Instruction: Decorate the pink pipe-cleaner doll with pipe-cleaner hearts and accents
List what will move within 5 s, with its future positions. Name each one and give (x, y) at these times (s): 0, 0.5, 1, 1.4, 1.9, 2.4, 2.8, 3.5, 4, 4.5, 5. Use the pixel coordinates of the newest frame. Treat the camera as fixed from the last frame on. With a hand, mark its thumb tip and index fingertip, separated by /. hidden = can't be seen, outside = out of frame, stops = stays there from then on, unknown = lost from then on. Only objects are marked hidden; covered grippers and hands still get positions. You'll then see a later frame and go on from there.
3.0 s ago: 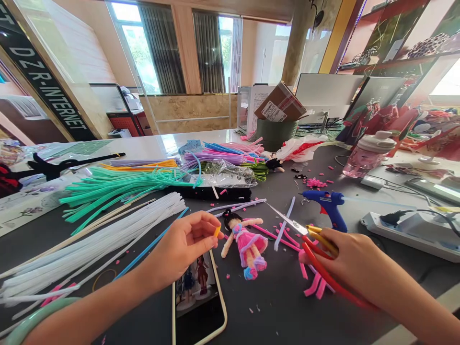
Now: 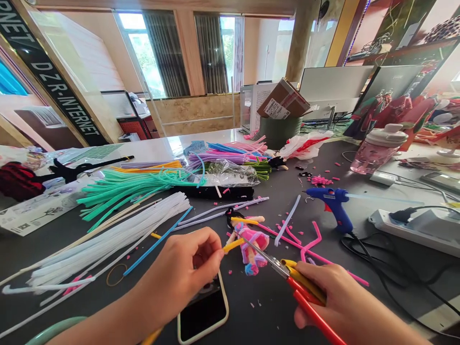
red and yellow scissors: (293, 279) (312, 249) (304, 237) (322, 231) stops
long yellow pipe cleaner: (193, 283) (180, 252) (172, 232) stops
yellow pipe-cleaner piece for a heart: (246, 221) (246, 221) (252, 220) (251, 217) (249, 212) (254, 214) (251, 215) (251, 218) (247, 212) (251, 213) (253, 211)
right hand: (296, 311)/(302, 316) (310, 261)/(308, 253) (308, 240)/(316, 245) (252, 213)/(249, 215) (257, 209)/(254, 215) (258, 216)/(257, 221) (255, 222)/(254, 230) (254, 219)/(252, 229) (251, 223)/(251, 223) (256, 216)/(252, 222) (259, 215)/(255, 219)

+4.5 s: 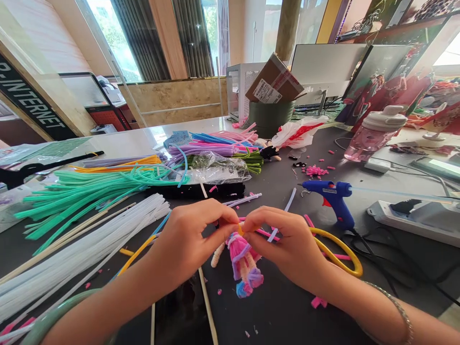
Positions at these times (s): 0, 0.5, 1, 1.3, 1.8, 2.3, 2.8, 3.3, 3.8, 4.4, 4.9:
yellow pipe-cleaner piece for a heart: (241, 228) (243, 225) (243, 229) (246, 235) (246, 230) (248, 230) (248, 229) (246, 228) (245, 232) (250, 235) (243, 227)
left hand: (234, 223)/(237, 233) (233, 223)/(244, 230) (247, 236)/(252, 233) (256, 253)/(251, 236) (260, 232)/(244, 221) (269, 232)/(251, 225) (272, 235)/(255, 221) (252, 231)/(256, 226) (251, 236)/(249, 226) (252, 240)/(254, 235) (248, 225)/(246, 218)
right hand: (248, 230)/(243, 239) (253, 227)/(247, 234) (258, 224)/(251, 232) (260, 228)/(253, 238) (254, 230)/(250, 237) (253, 229)/(251, 237) (254, 230)/(252, 236) (253, 226)/(247, 233) (253, 225)/(251, 233) (254, 224)/(252, 236) (255, 219)/(252, 228)

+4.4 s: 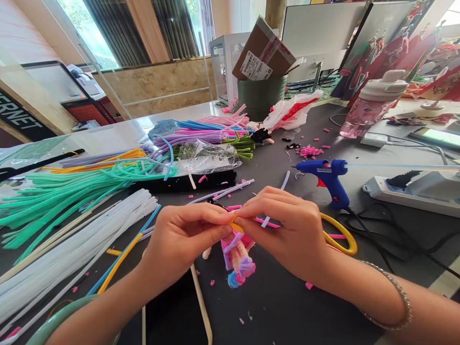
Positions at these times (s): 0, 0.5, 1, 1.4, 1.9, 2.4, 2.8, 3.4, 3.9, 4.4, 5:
yellow pipe-cleaner piece for a heart: (236, 226) (229, 218) (229, 224) (229, 226) (230, 221) (232, 221) (229, 214) (231, 216) (230, 212) (230, 214) (229, 219)
left hand: (236, 233)/(236, 227) (230, 216)/(228, 209) (225, 224)/(230, 229) (221, 226)/(231, 235) (222, 224)/(231, 229) (226, 223)/(234, 230) (222, 217)/(226, 221) (227, 220)/(228, 227) (231, 215)/(225, 220) (225, 218)/(226, 221) (223, 224)/(227, 229)
right hand: (237, 215)/(235, 229) (239, 209)/(235, 219) (236, 216)/(232, 229) (236, 218)/(231, 231) (238, 219)/(225, 226) (235, 219)/(227, 228) (236, 217)/(231, 224) (230, 226)/(231, 225) (222, 219)/(234, 220) (222, 217)/(234, 226) (225, 236)/(237, 227)

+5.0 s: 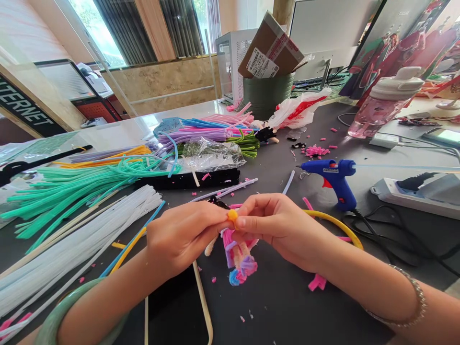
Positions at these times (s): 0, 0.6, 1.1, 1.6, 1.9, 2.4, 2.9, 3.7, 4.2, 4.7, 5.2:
red and yellow scissors: (335, 224) (335, 224) (335, 224) (304, 229) (304, 228) (311, 225) (334, 271) (297, 315) (295, 307) (292, 302) (291, 307)
yellow pipe-cleaner piece for a heart: (232, 216) (231, 217) (228, 222) (233, 218) (237, 224) (235, 229) (243, 232) (249, 226) (250, 220) (250, 218) (247, 222)
left hand: (226, 221)/(230, 226) (238, 231)/(231, 225) (240, 226)/(238, 225) (237, 224)/(241, 221) (240, 230)/(245, 227) (243, 235)/(246, 230) (255, 240)/(245, 236) (254, 237)/(252, 230) (258, 234)/(252, 221) (250, 221)/(253, 244) (250, 226)/(252, 250)
right hand: (229, 232)/(241, 225) (222, 224)/(233, 235) (231, 221)/(234, 233) (330, 249)/(328, 241) (316, 244)/(312, 233) (318, 233)/(314, 224) unknown

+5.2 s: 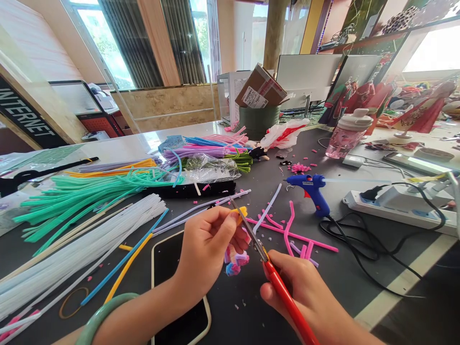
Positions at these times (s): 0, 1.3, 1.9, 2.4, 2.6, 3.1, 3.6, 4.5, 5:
red and yellow scissors: (269, 266) (282, 251) stops
yellow pipe-cleaner piece for a heart: (241, 213) (264, 239) (265, 244) (264, 241) (264, 240) (269, 237) (266, 248) (265, 250) (254, 238)
left hand: (243, 215)/(244, 231) (264, 236)/(266, 240) (274, 241)/(276, 246) (280, 244)/(273, 249) (278, 244)/(272, 245) (279, 251)/(274, 233) (266, 250)/(277, 247) (264, 256)/(269, 251) (255, 244)/(260, 244)
right hand: (250, 286)/(282, 293) (273, 242)/(263, 240) (269, 242)/(269, 249) (276, 242)/(269, 254) (272, 238)/(269, 250) (273, 235)/(275, 245) (274, 245)/(272, 255) (269, 244)/(267, 252) (319, 203)/(334, 207)

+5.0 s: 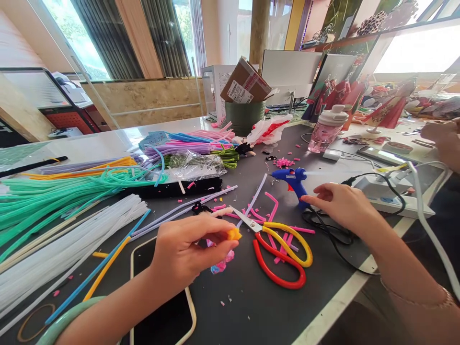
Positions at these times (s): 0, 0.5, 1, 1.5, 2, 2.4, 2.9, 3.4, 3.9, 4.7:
yellow pipe-cleaner piece for a heart: (234, 235) (224, 226) (220, 222) (222, 227) (224, 227) (224, 228) stops
left hand: (236, 240)/(240, 240) (226, 229)/(229, 231) (224, 228)/(228, 221) (224, 232)/(227, 225) (224, 233)/(227, 227) (224, 234)/(227, 229) (225, 235)/(227, 229) (225, 235)/(227, 231) stops

